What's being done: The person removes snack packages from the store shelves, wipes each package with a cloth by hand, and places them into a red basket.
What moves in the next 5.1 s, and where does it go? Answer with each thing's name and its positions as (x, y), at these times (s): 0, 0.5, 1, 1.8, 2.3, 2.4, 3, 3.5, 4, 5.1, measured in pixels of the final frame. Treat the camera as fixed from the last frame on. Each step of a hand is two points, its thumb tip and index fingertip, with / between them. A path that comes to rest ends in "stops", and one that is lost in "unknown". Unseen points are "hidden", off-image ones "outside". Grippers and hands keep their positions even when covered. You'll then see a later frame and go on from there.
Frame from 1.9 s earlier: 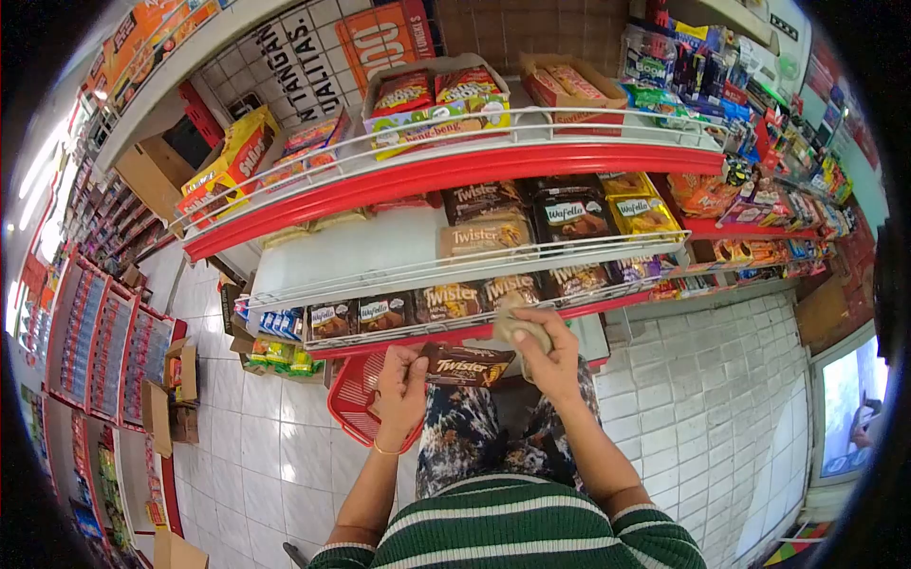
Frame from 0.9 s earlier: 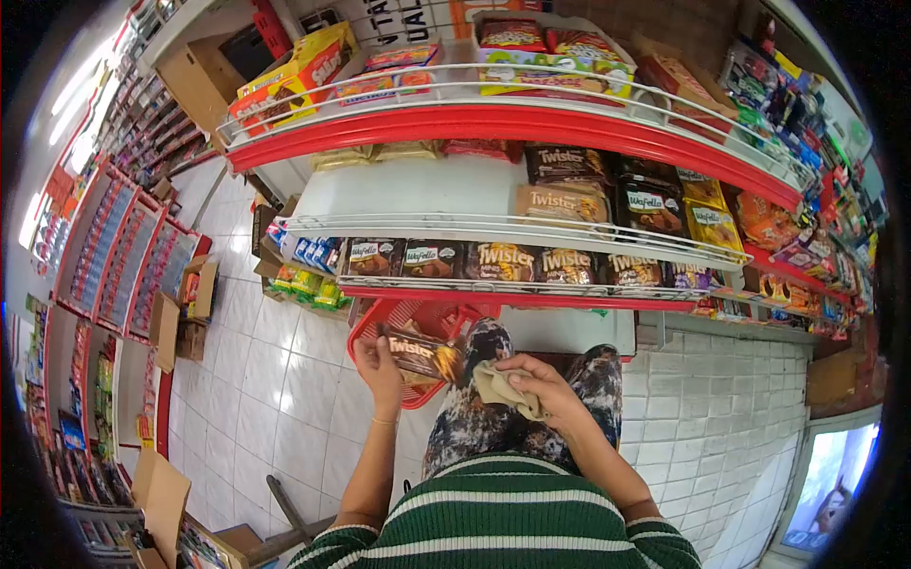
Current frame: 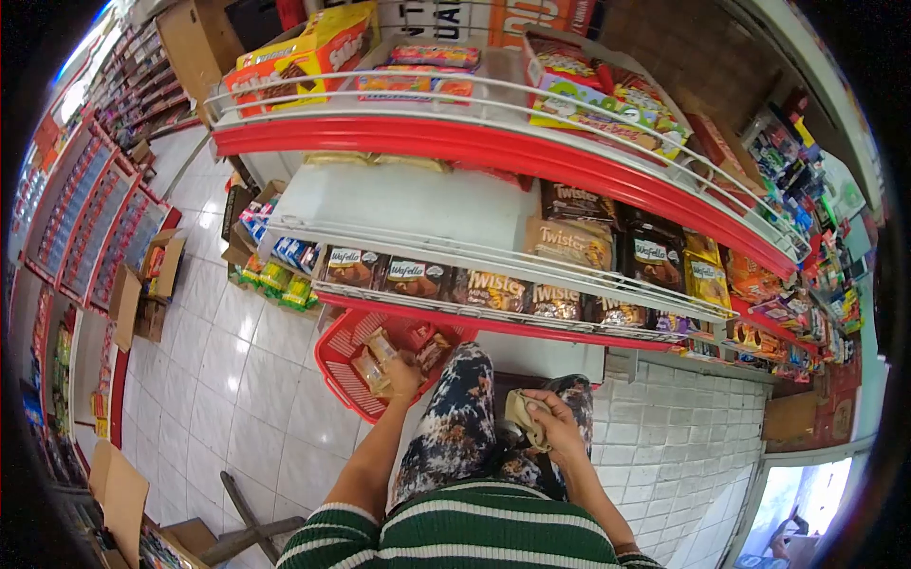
beige cloth: (524, 418) (526, 415) (581, 419) (608, 338) (611, 370) (609, 370) (546, 416) (546, 378) (539, 406) (535, 409)
dark brown Twister package: (578, 203) (578, 203) (579, 204) (557, 345) (563, 392) (560, 400) (555, 364) (526, 414) (359, 372) hidden
left hand: (413, 359)/(409, 355) (531, 218)/(524, 209) (557, 182)/(555, 175) (529, 359)/(524, 366) (540, 392)/(522, 395) (523, 387)/(506, 391) (518, 365)/(510, 378) (506, 380)/(494, 386) (339, 377)/(336, 387) (516, 275)/(516, 270)
right hand: (531, 403)/(526, 393) (524, 406)/(520, 393) (589, 410)/(585, 397) (593, 363)/(603, 348) (605, 388)/(606, 371) (609, 384)/(605, 371) (559, 381)/(551, 372) (560, 386)/(553, 373) (548, 395)/(543, 382) (539, 396)/(535, 382)

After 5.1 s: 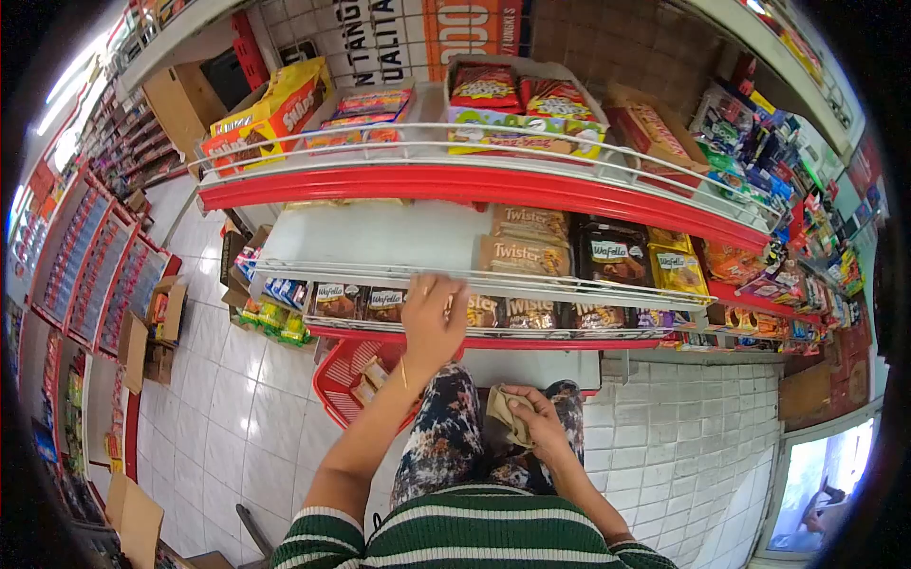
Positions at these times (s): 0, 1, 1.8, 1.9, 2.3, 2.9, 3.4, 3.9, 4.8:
beige cloth: (508, 415) (584, 395) (601, 356) (597, 364) (556, 399) (498, 428) (526, 410) (523, 411) (529, 404)
tan Twister package: (525, 256) (514, 280) (512, 372) (512, 377) (501, 405) (476, 382) (395, 387) (388, 386) hidden
left hand: (461, 291)/(460, 286) (458, 270)/(462, 261) (470, 375)/(452, 380) (482, 381)/(466, 384) (460, 376)/(449, 381) (440, 349)/(440, 355) (350, 373)/(348, 381) (377, 393)/(372, 393) (482, 257)/(481, 249)
right hand: (510, 403)/(506, 390) (588, 383)/(587, 370) (588, 361)/(596, 346) (599, 368)/(607, 348) (543, 416)/(536, 404) (500, 385)/(496, 374) (535, 400)/(527, 386) stops

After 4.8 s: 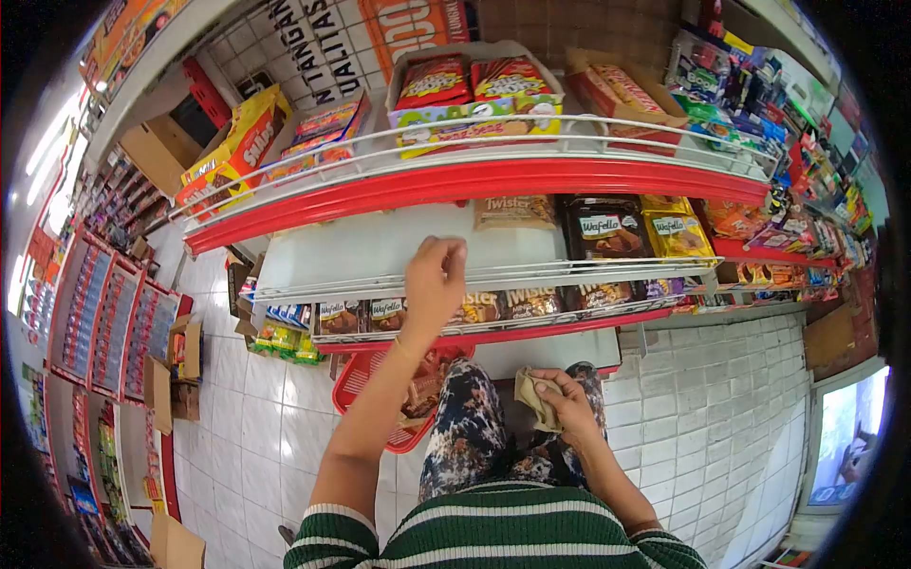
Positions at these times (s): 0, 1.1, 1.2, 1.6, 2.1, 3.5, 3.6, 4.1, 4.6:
beige cloth: (537, 397) (581, 401) (583, 400) (610, 353) (568, 338) (538, 420) (541, 423) (539, 384) (547, 376)
tan Twister package: (514, 212) (517, 210) (517, 209) (508, 289) (514, 355) (518, 367) (518, 374) (483, 377) (489, 388)
left hand: (461, 255)/(459, 247) (474, 196)/(478, 197) (477, 204)/(480, 204) (452, 292)/(454, 291) (469, 374)/(456, 378) (513, 392)/(485, 338) (522, 406)/(491, 338) (486, 398)/(484, 348) (469, 372)/(515, 383)
right hand: (538, 386)/(532, 375) (588, 390)/(582, 379) (589, 389)/(583, 378) (624, 347)/(624, 330) (553, 355)/(555, 339) (555, 369)/(532, 363) (554, 371)/(536, 364) (553, 372)/(550, 352) (536, 376)/(545, 352)

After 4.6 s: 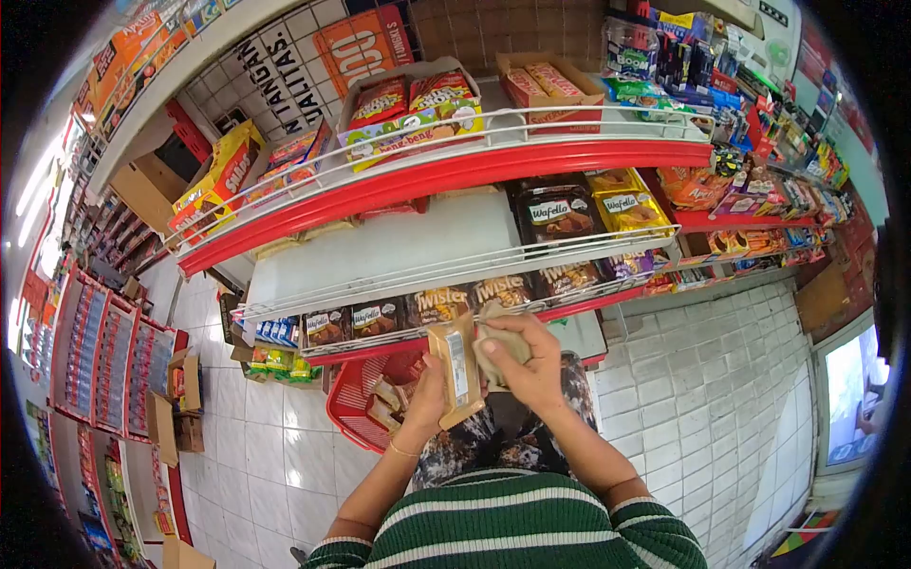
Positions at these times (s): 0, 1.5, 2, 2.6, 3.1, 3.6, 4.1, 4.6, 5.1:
beige cloth: (498, 346) (471, 404) (514, 364) (627, 353) (655, 355) (654, 323) (499, 320) (419, 382) (468, 373)
tan Twister package: (455, 370) (409, 396) hidden hidden hidden hidden hidden hidden hidden
brown Wafello package: (558, 215) (558, 215) (558, 215) (556, 216) (566, 211) (553, 244) (450, 342) (378, 395) (447, 354)
red plastic basket: (373, 403) (373, 403) (373, 403) (373, 403) (373, 403) (373, 403) (373, 403) (373, 403) (357, 460)
left hand: (431, 353)/(479, 362) (396, 396)/(402, 395) (418, 315)/(415, 324) (534, 230)/(515, 240) (539, 197)/(544, 210) (529, 260)/(514, 217) (439, 367)/(427, 314) (332, 420)/(331, 380) (364, 473)/(355, 472)
right hand: (488, 347)/(493, 324) (466, 406)/(463, 390) (512, 362)/(516, 339) (643, 343)/(628, 330) (669, 348)/(657, 335) (665, 318)/(670, 300) (499, 333)/(497, 313) (402, 393)/(404, 369) (449, 362)/(455, 354)

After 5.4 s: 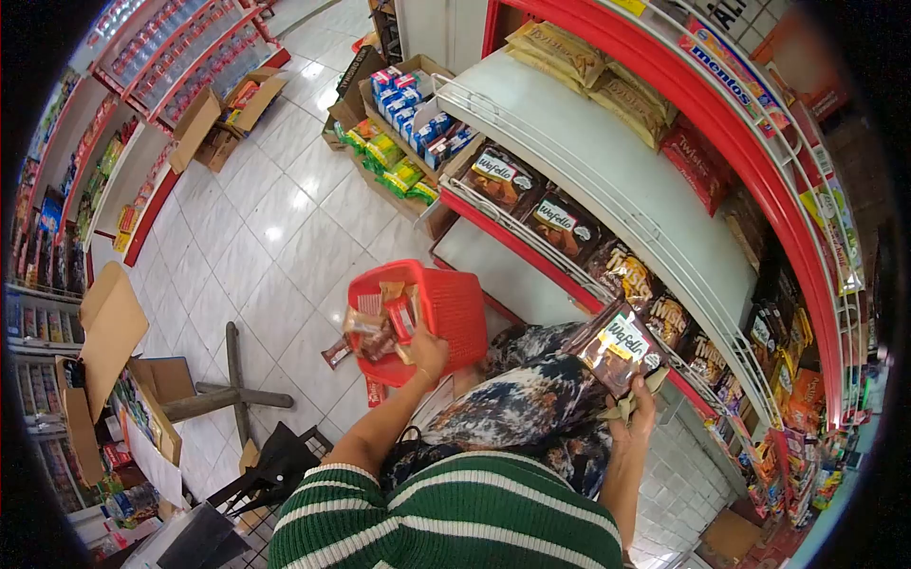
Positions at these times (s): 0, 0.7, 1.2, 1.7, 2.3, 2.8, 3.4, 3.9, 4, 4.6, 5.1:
beige cloth: (635, 398) (665, 436) (683, 416) (672, 405) (665, 414) (666, 429) (691, 431) (678, 430) (690, 441) (645, 457) (697, 447)
brown Wafello package: (619, 350) (663, 392) (670, 371) (648, 366) (639, 375) (641, 386) (651, 403) (667, 423) (673, 435) (662, 424) (656, 446)
red plastic basket: (413, 321) (472, 300) (474, 309) (489, 292) (508, 289) (516, 289) (539, 314) stops
left hand: (436, 339)/(427, 325) (534, 318)/(519, 307) (556, 330)/(543, 311) (588, 305)/(588, 294) (528, 347)/(528, 326) (546, 343)/(545, 318) (635, 367)/(642, 367) (660, 405)/(660, 379) (661, 434)/(671, 407) (661, 438)/(671, 415) (677, 406)/(702, 382)
right hand: (638, 377)/(635, 367) (675, 423)/(671, 404) (687, 403)/(683, 395) (669, 393)/(671, 377) (659, 403)/(663, 385) (657, 419)/(663, 404) (702, 432)/(701, 418) (683, 431)/(690, 422) (699, 436)/(702, 428) (674, 436)/(655, 439) (687, 453)/(703, 441)

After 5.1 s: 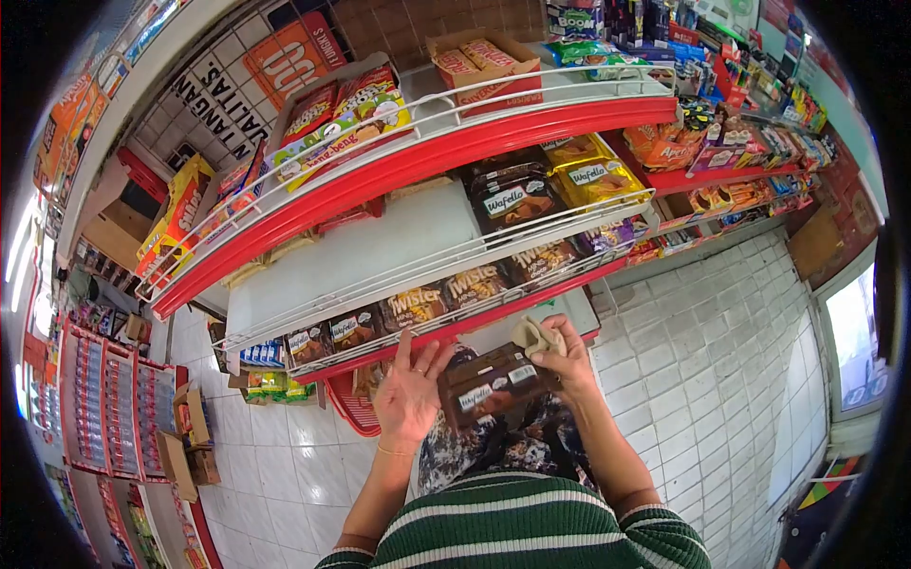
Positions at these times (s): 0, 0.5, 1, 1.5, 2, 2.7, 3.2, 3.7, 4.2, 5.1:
beige cloth: (541, 340) (527, 342) (464, 353) (447, 379) (503, 368) (573, 339) (616, 343) (610, 343) (608, 322) (522, 343)
brown Wafello package: (491, 387) (481, 383) (447, 380) (455, 361) (387, 402) hidden hidden hidden hidden hidden
brown Wafello package: (515, 201) (515, 201) (515, 201) (515, 201) (515, 201) (515, 201) (517, 200) (500, 204) (476, 257) (491, 369)
left hand: (397, 373)/(409, 335) (444, 381)/(456, 362) (456, 387)/(455, 365) (408, 372)/(425, 359) (372, 402)/(382, 398) (433, 353)/(432, 350) (485, 215)/(471, 227) (459, 193)/(467, 199) (424, 274)/(442, 253) (456, 369)/(449, 373)
right hand: (533, 357)/(544, 328) (521, 358)/(526, 336) (470, 379)/(458, 355) (458, 397)/(444, 383) (496, 362)/(501, 348) (600, 321)/(578, 322) (644, 325)/(622, 325) (636, 323)/(618, 324) (638, 308)/(625, 300) (519, 357)/(523, 331)

